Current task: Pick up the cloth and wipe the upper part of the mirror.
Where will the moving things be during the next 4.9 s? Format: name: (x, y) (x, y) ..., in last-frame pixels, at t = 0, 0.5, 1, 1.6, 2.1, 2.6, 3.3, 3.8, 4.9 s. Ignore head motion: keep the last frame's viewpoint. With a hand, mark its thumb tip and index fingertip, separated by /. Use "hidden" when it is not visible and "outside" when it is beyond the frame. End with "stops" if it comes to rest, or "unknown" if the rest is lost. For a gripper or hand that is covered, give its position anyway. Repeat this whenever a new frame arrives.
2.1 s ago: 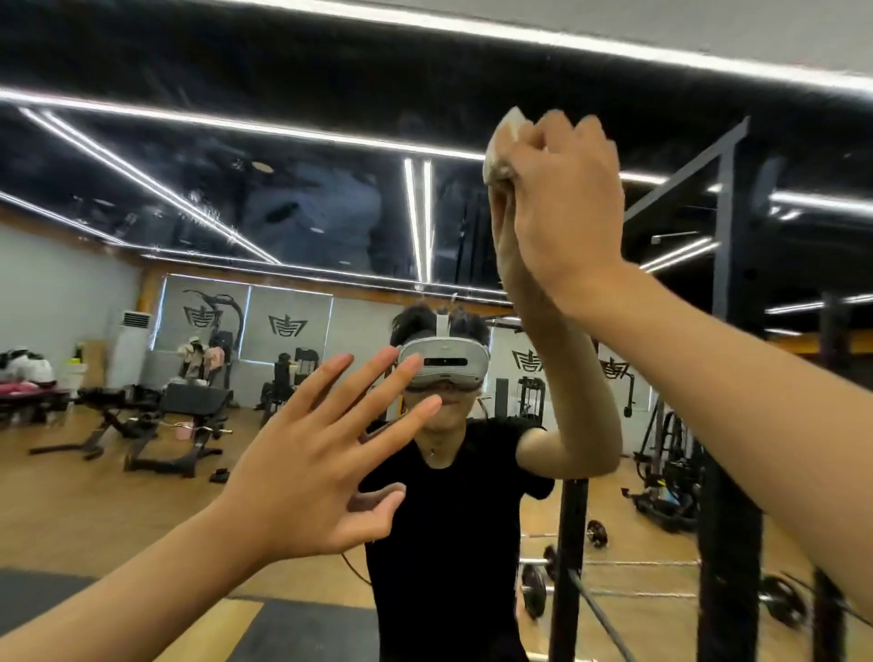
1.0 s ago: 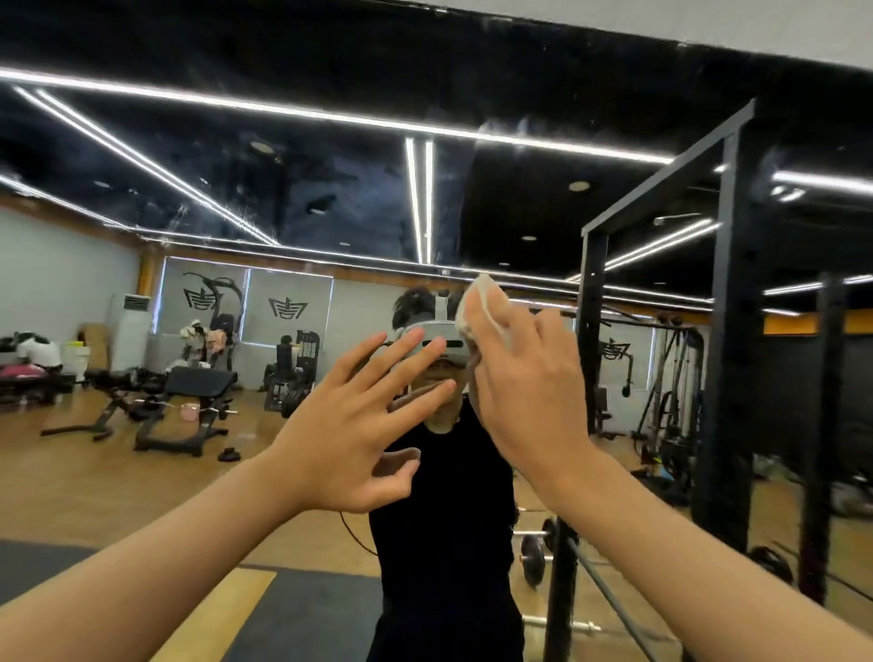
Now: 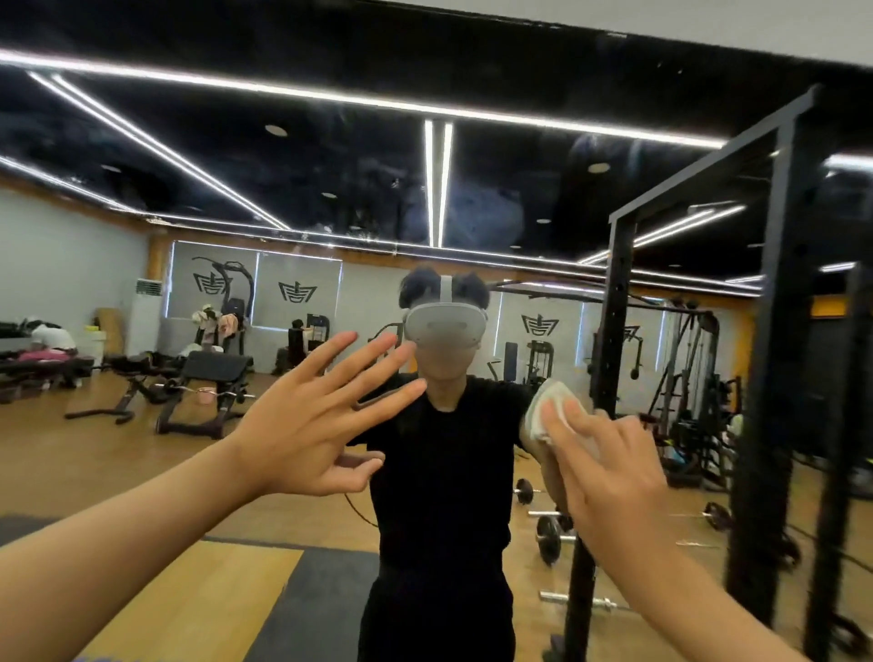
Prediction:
small white cloth: (548, 414) (554, 136) (608, 176) (511, 240) (473, 389) (490, 249) (473, 267) (448, 199) (382, 313)
left hand: (383, 448)/(419, 367) (383, 447)/(416, 367) (384, 449)/(415, 370) (384, 446)/(413, 370) (383, 438)/(412, 368) (385, 441)/(417, 368) (383, 443)/(419, 370) (288, 372)/(318, 295) (286, 378)/(317, 298)
right hand: (558, 442)/(559, 403) (566, 152)/(567, 134) (630, 195)/(626, 168) (526, 251)/(522, 225) (478, 415)/(478, 378) (497, 277)/(498, 244) (477, 291)/(487, 263) (463, 221)/(462, 194) (384, 336)/(384, 302)

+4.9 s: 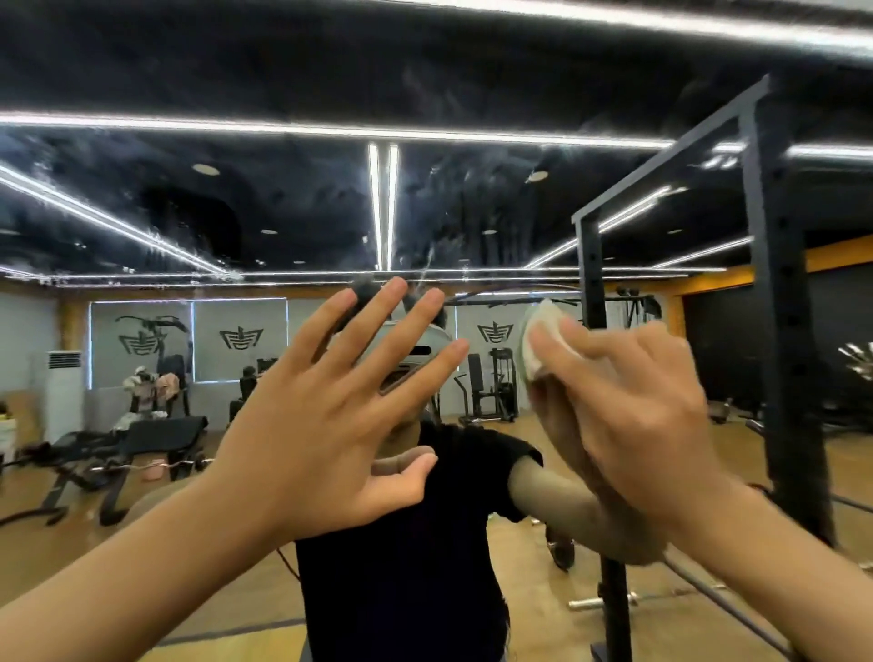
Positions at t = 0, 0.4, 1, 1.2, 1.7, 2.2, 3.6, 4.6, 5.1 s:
small white cloth: (542, 337) (501, 284) (471, 305) (469, 385) (386, 353) (362, 276) (411, 172) (351, 275) (417, 220)
left hand: (421, 443)/(448, 332) (424, 439)/(450, 331) (412, 453)/(443, 354) (343, 518)/(393, 407) (247, 477)/(225, 343) (244, 486)/(222, 354) (233, 492)/(221, 364) (231, 497)/(226, 373) (229, 511)/(229, 377)
right hand: (550, 366)/(542, 323) (517, 317)/(507, 280) (489, 342)/(479, 298) (485, 400)/(465, 363) (417, 367)/(388, 350) (396, 313)/(367, 293) (444, 174)/(426, 140) (388, 297)/(357, 249) (444, 256)/(422, 201)

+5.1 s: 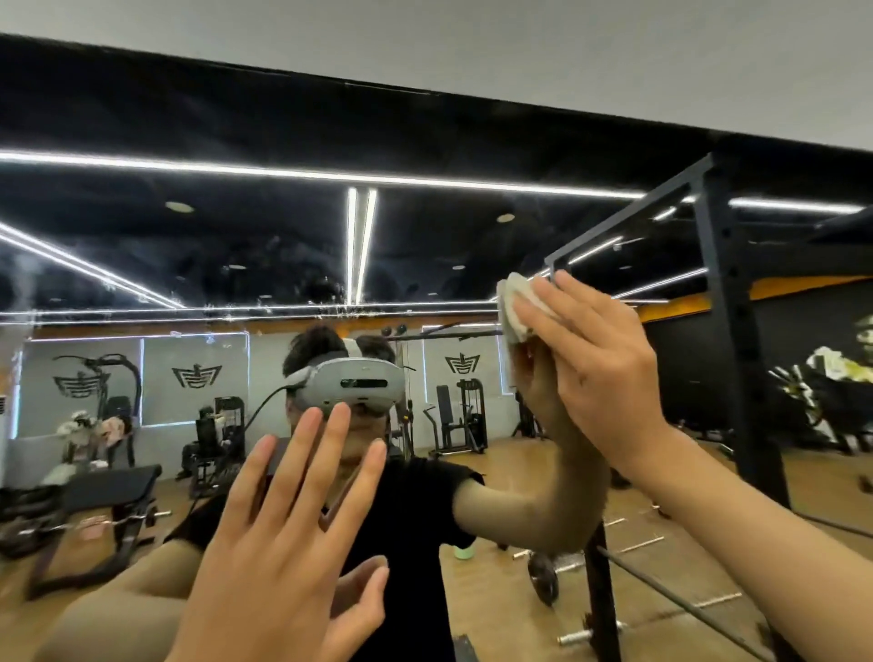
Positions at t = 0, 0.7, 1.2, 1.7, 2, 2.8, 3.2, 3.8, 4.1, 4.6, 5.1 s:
small white cloth: (520, 304) (497, 214) (374, 348) (338, 374) (320, 339) (360, 278) (262, 515) (290, 377) (266, 337) (277, 240) (305, 219)
left hand: (369, 562)/(367, 441) (311, 576)/(334, 457) (206, 608)/(220, 481) (208, 605)/(216, 487) (205, 606)/(217, 490) (208, 593)/(213, 484) (210, 594)/(195, 478) (206, 596)/(177, 479) (205, 594)/(181, 482) stops
right hand: (542, 333)/(525, 290) (515, 228)/(516, 206) (401, 374)/(379, 347) (363, 392)/(341, 364) (343, 362)/(320, 334) (377, 279)/(369, 260) (295, 513)/(266, 487) (304, 401)/(293, 361) (285, 368)/(271, 340) (291, 274)/(280, 241) (328, 255)/(307, 224)

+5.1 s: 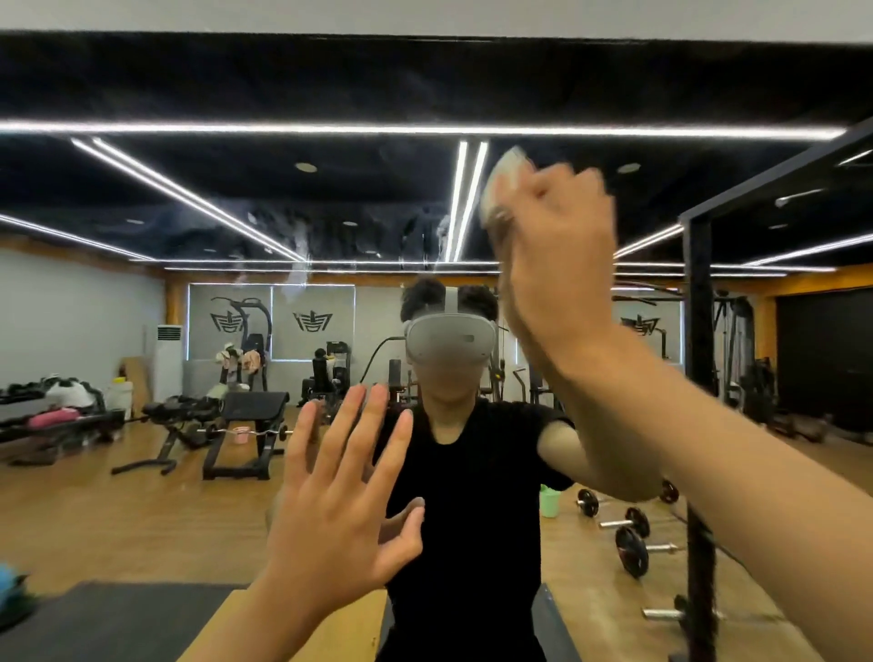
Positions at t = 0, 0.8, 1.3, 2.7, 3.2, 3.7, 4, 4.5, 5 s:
small white cloth: (503, 186) (468, 277) (337, 409) (345, 183) (314, 274) (251, 452) (279, 237) (264, 188) (210, 374)
left hand: (416, 493)/(400, 407) (231, 490)/(214, 396) (227, 498)/(213, 404) (221, 495)/(207, 409) (219, 495)/(194, 406) (216, 495)/(186, 404) (215, 495)/(188, 404) (218, 494)/(175, 402) (214, 486)/(167, 399)
right hand: (520, 219)/(506, 190) (490, 294)/(475, 263) (358, 414)/(336, 393) (358, 189)/(358, 181) (336, 279)/(318, 257) (286, 451)/(243, 438) (292, 260)/(287, 242) (284, 199)/(267, 174) (232, 414)/(202, 370)

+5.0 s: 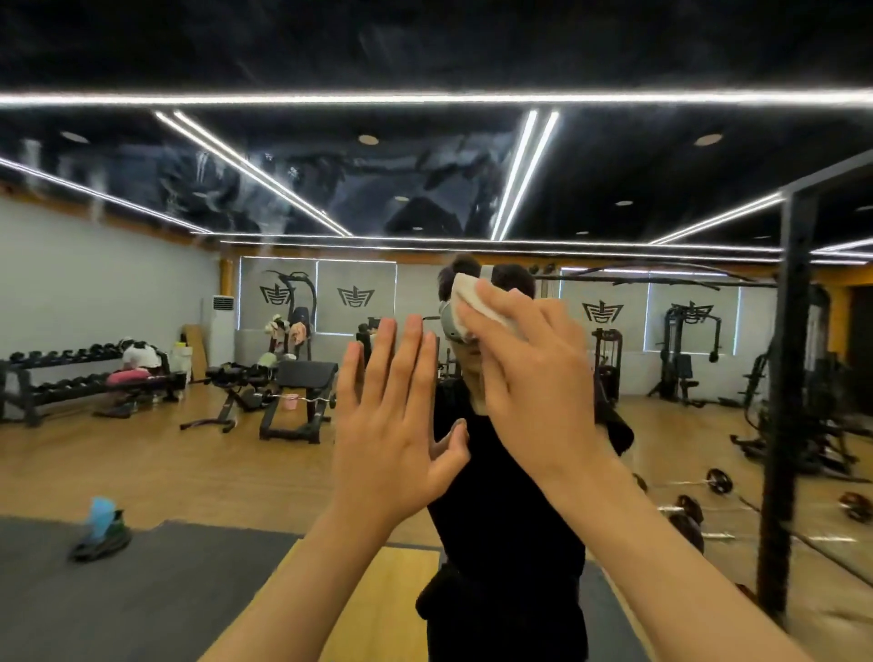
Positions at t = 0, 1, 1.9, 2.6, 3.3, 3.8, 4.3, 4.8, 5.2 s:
small white cloth: (472, 304) (477, 212) (439, 202) (365, 281) (331, 344) (426, 132) (402, 167) (335, 261) (301, 276)
left hand: (455, 412)/(417, 329) (301, 407)/(297, 317) (300, 410)/(299, 327) (298, 413)/(298, 330) (298, 414)/(298, 331) (300, 418)/(298, 332) (301, 419)/(299, 333) (264, 406)/(256, 315) (172, 402)/(157, 322)
right hand: (488, 344)/(469, 299) (498, 225)/(493, 211) (455, 218)/(449, 202) (395, 299)/(374, 283) (362, 358)/(346, 345) (434, 143)/(425, 126) (420, 170)/(415, 146) (359, 275)/(338, 257) (325, 299)/(303, 280)

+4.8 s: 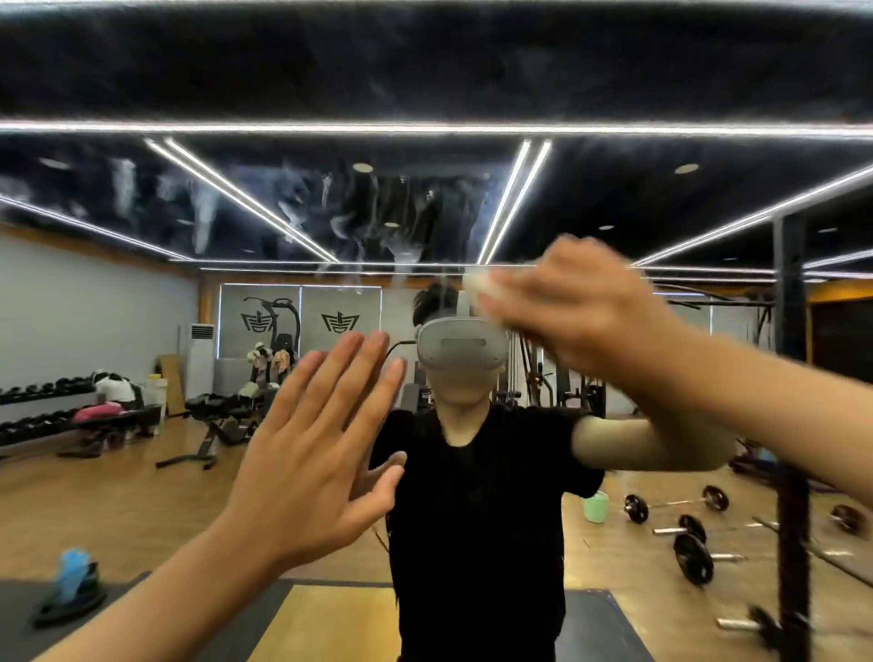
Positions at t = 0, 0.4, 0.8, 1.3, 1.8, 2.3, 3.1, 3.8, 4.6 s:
small white cloth: (479, 289) (442, 307) (500, 126) (408, 251) (322, 422) (327, 320) (376, 196) (315, 140) (296, 269)
left hand: (394, 454)/(387, 351) (290, 454)/(266, 361) (270, 462)/(266, 362) (271, 469)/(271, 372) (271, 470)/(269, 376) (269, 473)/(268, 375) (270, 479)/(270, 381) (266, 480)/(254, 376) (83, 461)/(62, 363)
right hand: (506, 305)/(484, 285) (469, 331)/(445, 311) (527, 129)/(511, 113) (434, 255)/(418, 235) (352, 441)/(316, 426) (347, 337)/(330, 327) (396, 197)/(387, 183) (322, 157)/(338, 157) (314, 295)/(302, 264)

